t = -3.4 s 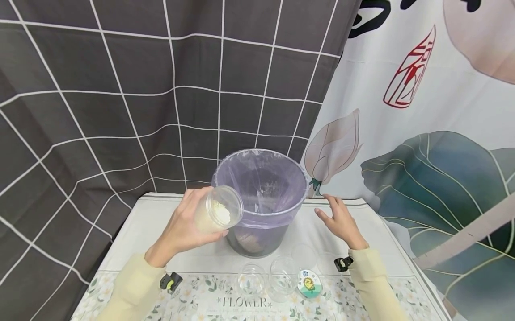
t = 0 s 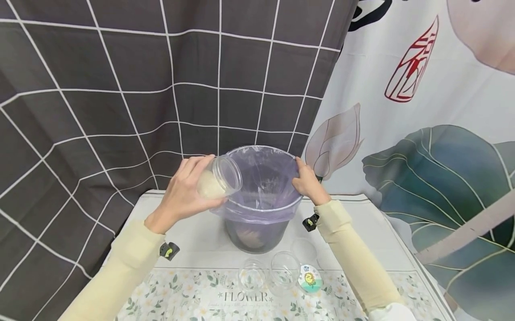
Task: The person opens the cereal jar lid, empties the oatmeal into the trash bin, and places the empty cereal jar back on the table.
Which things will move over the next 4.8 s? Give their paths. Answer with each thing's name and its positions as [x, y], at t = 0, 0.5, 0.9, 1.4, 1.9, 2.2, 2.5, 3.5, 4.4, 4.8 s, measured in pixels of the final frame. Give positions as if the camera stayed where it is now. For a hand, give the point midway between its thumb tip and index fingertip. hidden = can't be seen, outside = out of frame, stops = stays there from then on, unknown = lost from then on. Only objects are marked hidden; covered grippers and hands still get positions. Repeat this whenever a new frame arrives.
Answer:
clear plastic cereal jar: [218, 178] [220, 178] [220, 174] [219, 175] [219, 175] [221, 176] [223, 175] [231, 173] [236, 171] [238, 171]
left hand: [221, 180] [222, 178] [224, 173] [224, 173] [227, 176] [227, 178] [227, 175] [233, 172] [241, 164] [244, 164]

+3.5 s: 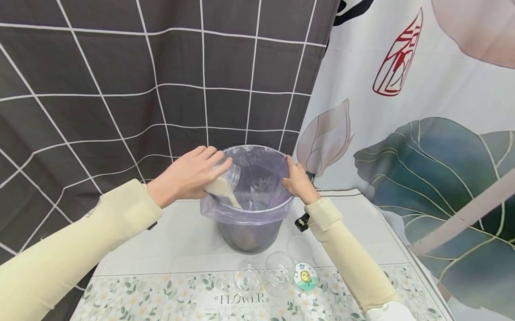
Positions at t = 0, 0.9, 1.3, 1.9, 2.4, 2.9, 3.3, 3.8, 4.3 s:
clear plastic cereal jar: [219, 175] [223, 173] [226, 172] [231, 171] [233, 168] [236, 166] [240, 170] [240, 173] [246, 170]
left hand: [221, 173] [228, 166] [231, 165] [242, 168] [248, 172] [236, 165] [236, 171] [235, 174] [241, 171]

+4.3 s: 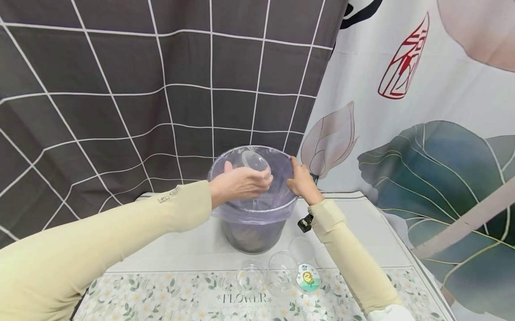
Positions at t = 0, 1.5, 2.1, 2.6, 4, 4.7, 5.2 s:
clear plastic cereal jar: [252, 170] [249, 169] [241, 166] [231, 164] [222, 172] [208, 192] [206, 210]
left hand: [247, 171] [258, 167] [241, 162] [233, 158] [225, 176] [214, 195] [212, 213]

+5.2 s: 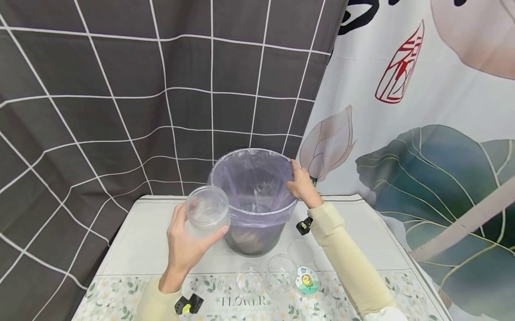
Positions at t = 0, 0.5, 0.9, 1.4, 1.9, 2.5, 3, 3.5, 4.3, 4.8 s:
clear plastic cereal jar: [206, 211] [207, 222] [210, 236] [207, 248] [216, 260] [216, 269] [215, 272] [215, 277] stops
left hand: [213, 215] [214, 225] [215, 239] [213, 251] [221, 262] [221, 271] [220, 275] [220, 280] stops

